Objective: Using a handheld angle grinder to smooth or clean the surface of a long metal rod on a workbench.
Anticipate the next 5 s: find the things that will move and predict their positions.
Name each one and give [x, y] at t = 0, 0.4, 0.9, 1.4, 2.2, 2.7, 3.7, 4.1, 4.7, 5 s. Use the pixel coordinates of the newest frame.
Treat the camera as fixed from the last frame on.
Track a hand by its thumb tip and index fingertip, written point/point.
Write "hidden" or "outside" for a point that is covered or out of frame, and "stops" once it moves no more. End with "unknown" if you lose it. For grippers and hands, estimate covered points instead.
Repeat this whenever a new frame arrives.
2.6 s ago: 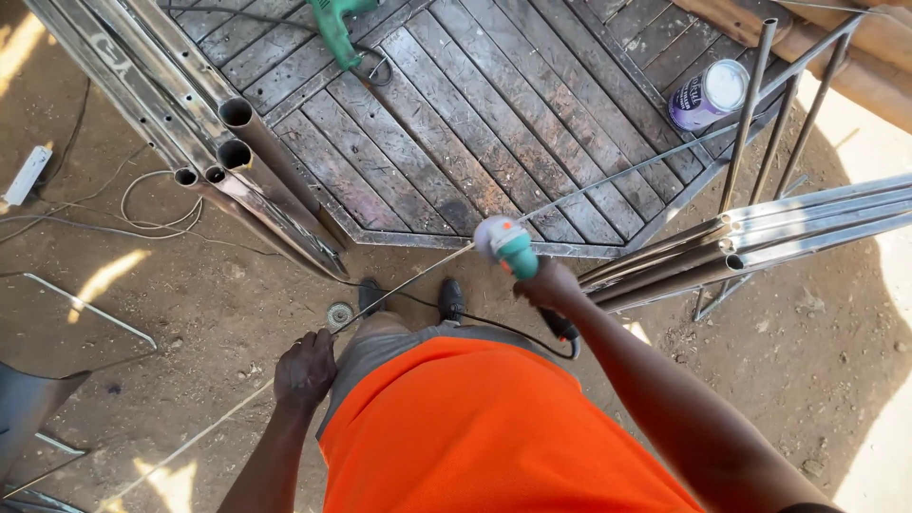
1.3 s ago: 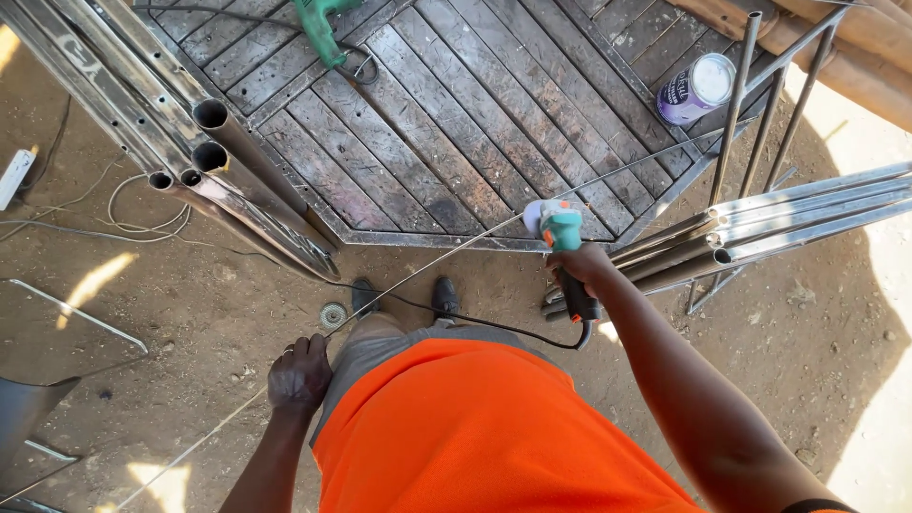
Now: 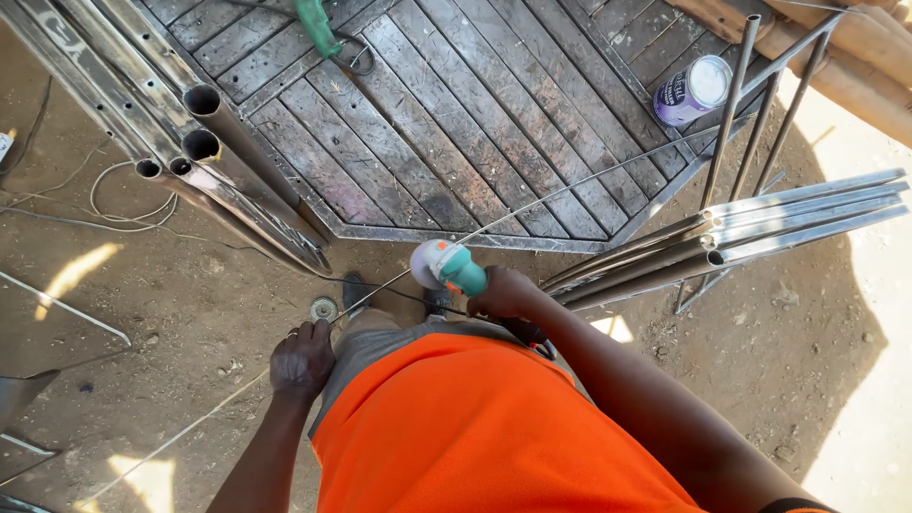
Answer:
teal angle grinder: [470, 281] [558, 235] [533, 255] [523, 278] [527, 286] [544, 272] [557, 252] [582, 233] [608, 219] [590, 228]
long thin metal rod: [445, 251] [445, 252] [447, 248] [447, 256] [450, 258] [456, 258] [463, 256] [466, 251] stops
right hand: [470, 311]/[480, 288] [538, 260]/[552, 257] [515, 280]/[528, 275] [509, 308]/[518, 293] [513, 312]/[521, 299] [527, 293]/[534, 290] [539, 272]/[546, 271] [561, 247]/[571, 247] [583, 227]/[592, 229] [566, 237]/[573, 239]

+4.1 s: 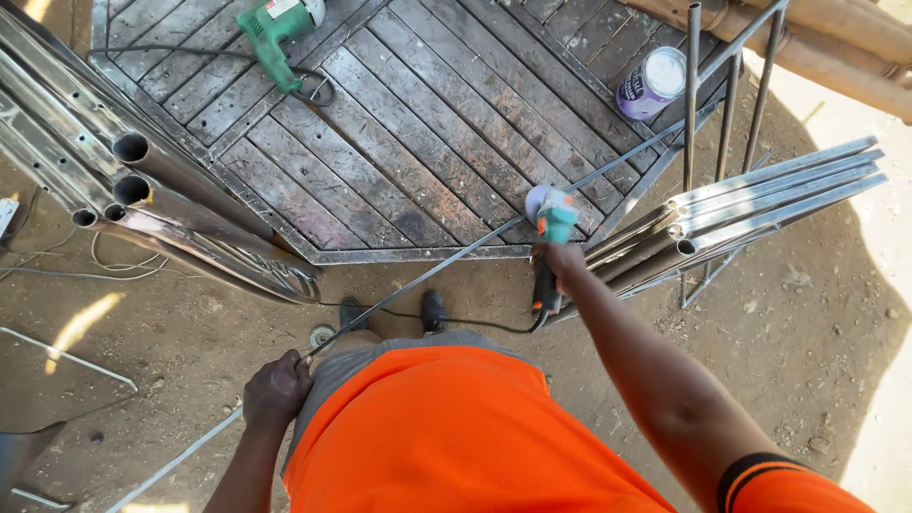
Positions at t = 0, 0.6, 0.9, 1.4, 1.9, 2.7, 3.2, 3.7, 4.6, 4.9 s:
teal angle grinder: [553, 237] [577, 220] [560, 231] [590, 198] [601, 183] [594, 193] [613, 179] [602, 190] [529, 277] [527, 293]
long thin metal rod: [439, 266] [447, 268] [446, 270] [454, 266] [464, 263] [471, 262] [474, 255] [475, 256] [477, 252] [469, 249]
left hand: [303, 362]/[300, 376] [309, 362]/[303, 379] [313, 365]/[304, 384] [311, 369]/[302, 390] [303, 380]/[295, 404] [304, 390]/[295, 409] [295, 389]/[286, 406] [298, 387]/[289, 408] [298, 357]/[287, 379] [326, 331]/[316, 355]
right hand: [533, 253]/[544, 252] [553, 231]/[563, 232] [537, 243]/[545, 244] [564, 208]/[575, 208] [571, 189]/[584, 192] [566, 196]/[577, 197] [586, 186]/[597, 188] [573, 200]/[584, 203] [501, 295]/[514, 289] [499, 306]/[519, 299]

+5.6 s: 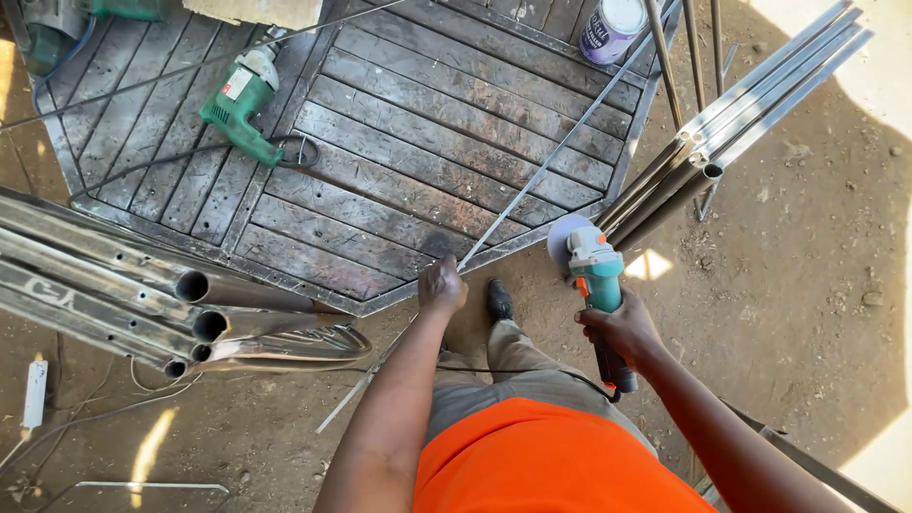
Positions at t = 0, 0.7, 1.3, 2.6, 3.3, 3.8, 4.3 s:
teal angle grinder: [601, 289] [574, 253] [536, 258] [415, 361] [515, 263] [448, 337] [484, 287]
left hand: [453, 279]/[453, 272] [335, 399]/[313, 404] [344, 403]/[345, 408] [344, 416]/[351, 419] stops
right hand: [574, 316]/[590, 303] [562, 284]/[570, 270] [524, 285]/[543, 260] [435, 385]/[433, 354] [516, 290]/[531, 265] [468, 365]/[469, 333] [498, 318]/[504, 290]

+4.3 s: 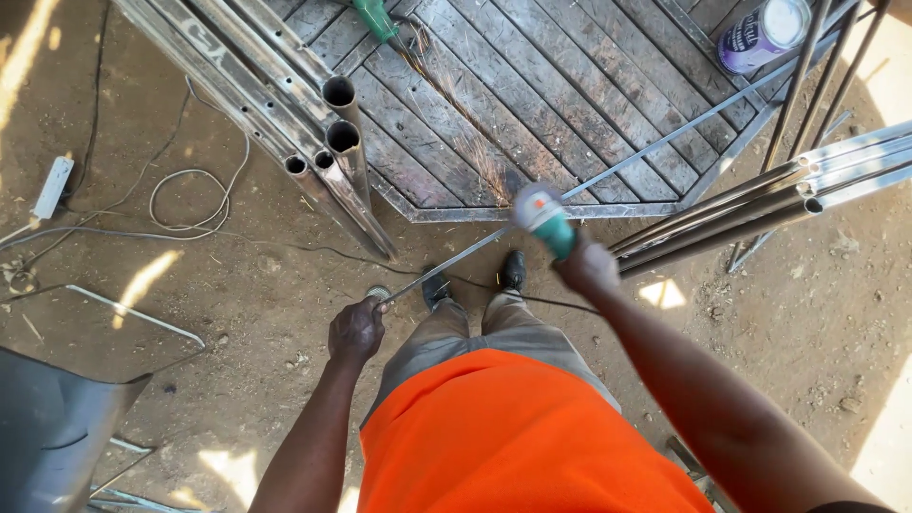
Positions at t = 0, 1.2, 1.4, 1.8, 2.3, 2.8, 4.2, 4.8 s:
teal angle grinder: [554, 234] [594, 234] [607, 243] [574, 264] [545, 266] [523, 305] [485, 353] [462, 374]
long thin metal rod: [616, 167] [617, 174] [609, 176] [598, 184] [585, 199] [596, 231] [581, 260] [580, 266]
left hand: [379, 305]/[381, 310] [384, 306]/[383, 311] [378, 306]/[373, 299] [354, 315]/[359, 306] [355, 328]/[357, 329] [377, 363]/[377, 360] [382, 376]/[386, 375] [379, 381]/[381, 377]
right hand: [557, 267]/[572, 244] [576, 262]/[603, 242] [588, 268]/[616, 247] [557, 293]/[586, 272] [539, 299]/[560, 268] [531, 340]/[538, 302] [499, 395]/[508, 356] [474, 418]/[486, 369]

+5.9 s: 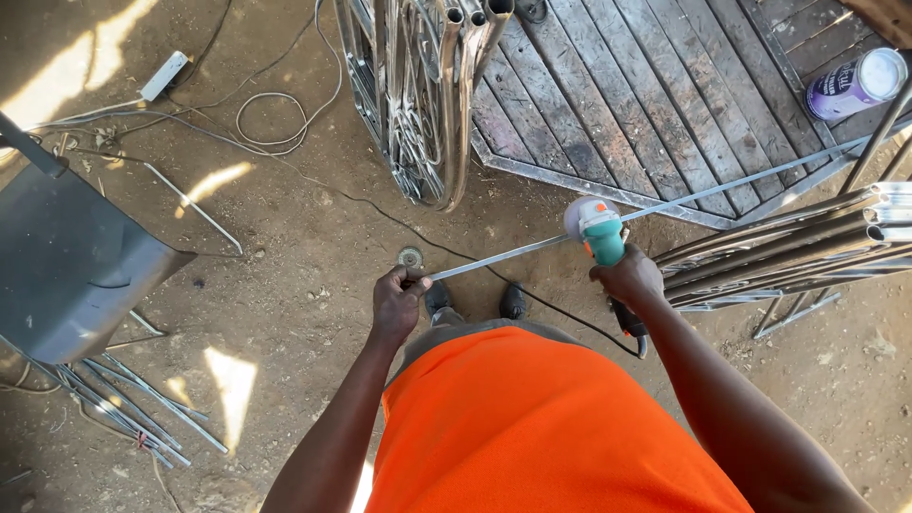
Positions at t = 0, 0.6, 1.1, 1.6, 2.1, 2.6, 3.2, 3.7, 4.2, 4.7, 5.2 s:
teal angle grinder: [606, 249] [553, 263] [627, 255] [557, 255] [524, 249] [496, 254] [473, 266] [471, 266] [517, 253] [596, 253] [668, 260]
long thin metal rod: [648, 211] [657, 203] [658, 200] [645, 199] [629, 206] [618, 214] [618, 216] [617, 215] [625, 213] [648, 212] [686, 212]
left hand: [429, 279]/[429, 276] [429, 273]/[430, 271] [421, 270]/[422, 270] [410, 269]/[412, 262] [410, 264]/[411, 259] [371, 266]/[391, 255] [352, 269]/[395, 256] [350, 271]/[398, 255] [360, 267]/[400, 268] [451, 289]/[447, 292] [457, 289]/[468, 286]
right hand: [587, 279]/[613, 257] [550, 303]/[570, 272] [611, 285]/[635, 268] [550, 291]/[575, 262] [529, 283]/[543, 247] [504, 292]/[514, 249] [481, 302]/[488, 262] [480, 304]/[489, 262] [520, 292]/[536, 254] [584, 289]/[602, 264] [643, 285]/[660, 273]

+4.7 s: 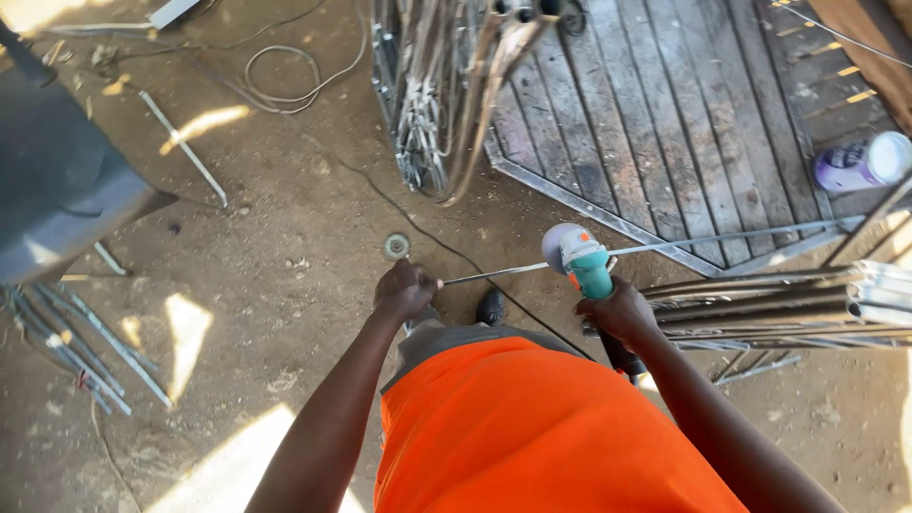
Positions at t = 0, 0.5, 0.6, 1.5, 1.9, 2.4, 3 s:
teal angle grinder: [591, 279] [660, 300] [686, 306] [708, 298] [678, 293] [609, 278] [466, 280]
long thin metal rod: [648, 248] [685, 255] [680, 262] [598, 233] [579, 246] [607, 241] [594, 236]
left hand: [439, 286]/[434, 288] [445, 287]/[457, 287] [435, 282]/[448, 278] [307, 280]/[308, 291] [264, 266]/[271, 269] [310, 257]/[310, 275] [316, 259]/[320, 273]
right hand: [573, 312]/[595, 291] [632, 319]/[650, 310] [653, 323]/[672, 317] [680, 312]/[694, 311] [653, 307]/[670, 299] [590, 303]/[617, 286] [468, 313]/[487, 284]

